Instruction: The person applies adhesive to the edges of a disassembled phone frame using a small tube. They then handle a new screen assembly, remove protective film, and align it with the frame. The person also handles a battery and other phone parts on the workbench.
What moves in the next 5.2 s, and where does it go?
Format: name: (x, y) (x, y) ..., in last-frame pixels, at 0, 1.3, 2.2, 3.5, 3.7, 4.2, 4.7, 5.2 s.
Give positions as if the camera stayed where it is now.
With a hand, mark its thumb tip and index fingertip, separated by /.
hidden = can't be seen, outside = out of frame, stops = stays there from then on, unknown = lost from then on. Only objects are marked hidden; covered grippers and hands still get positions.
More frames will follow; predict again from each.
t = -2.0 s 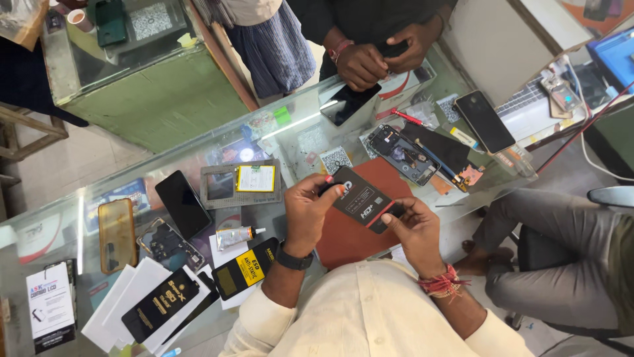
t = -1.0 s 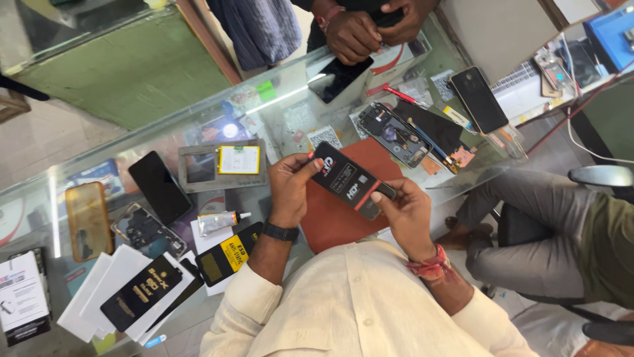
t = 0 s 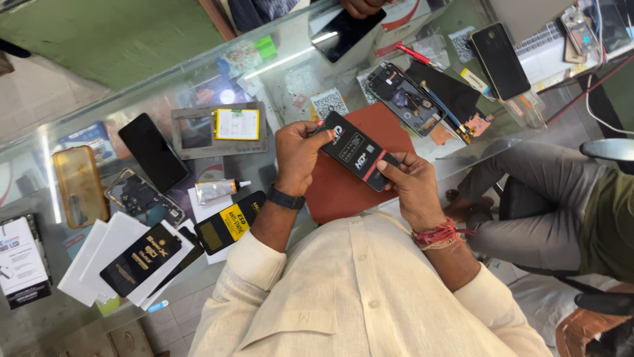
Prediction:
black phone screen assembly: (357, 152) (354, 152) (358, 150) (319, 169) (326, 173) (352, 177) (358, 180) (368, 174)
printed protective film with red tab: (353, 149) (353, 150) (352, 147) (319, 167) (330, 170) (355, 176) (362, 179) (375, 169)
left hand: (334, 127)/(332, 125) (350, 137)/(341, 133) (327, 124)/(322, 119) (320, 143)/(310, 101) (347, 158)/(362, 114) (385, 166)/(411, 133) (392, 160)/(428, 118) (365, 164)/(375, 147)
right hand: (380, 160)/(381, 157) (374, 168)/(381, 165) (380, 166)/(391, 164) (390, 179)/(395, 157) (410, 173)/(418, 155) (395, 186)/(404, 172) (379, 193)/(368, 181) (381, 193)/(371, 181)

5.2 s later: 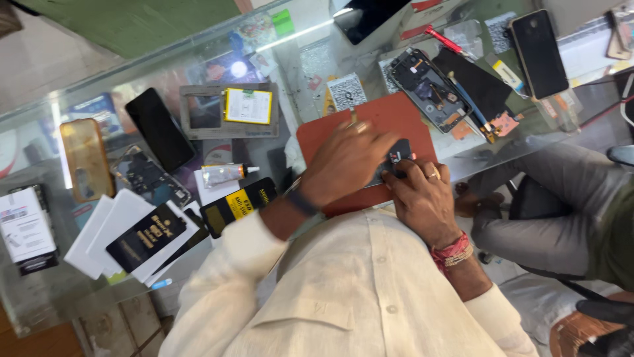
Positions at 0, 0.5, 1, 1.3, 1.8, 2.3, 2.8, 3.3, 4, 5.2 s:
left hand: (379, 155)/(391, 139) (359, 189)/(372, 171) (364, 191)/(372, 171) (378, 189)/(381, 170) (383, 198)/(381, 174) (385, 197)/(383, 174) (381, 195)/(379, 177) (379, 194)/(381, 173) stops
right hand: (393, 187)/(384, 174) (435, 169)/(431, 154) (418, 157)/(415, 146) (414, 156)/(417, 151) (416, 152)/(422, 151) (425, 149)/(433, 138) (431, 158)/(431, 131) (426, 159)/(432, 129) (427, 154)/(432, 127) (416, 156)/(439, 129)

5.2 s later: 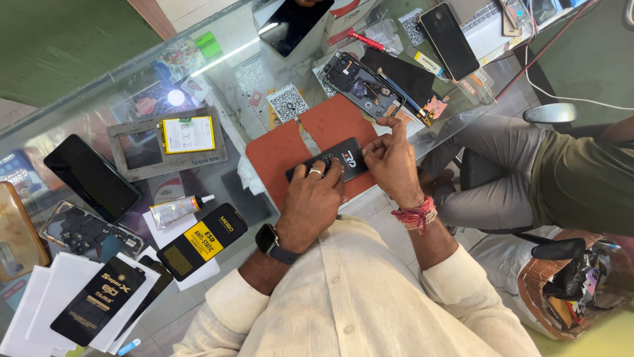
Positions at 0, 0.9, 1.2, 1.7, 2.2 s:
printed protective film with red tab: (337, 162) (336, 157) (333, 161) (324, 173) (323, 172)
left hand: (342, 196)/(338, 172) (336, 166)/(327, 148) (329, 159)/(318, 138) (314, 162)/(307, 142) (313, 163)/(306, 141)
right hand: (367, 152)/(381, 122) (340, 167)/(359, 141) (334, 180)/(346, 158) (368, 191)/(397, 160) (360, 183)/(361, 107)

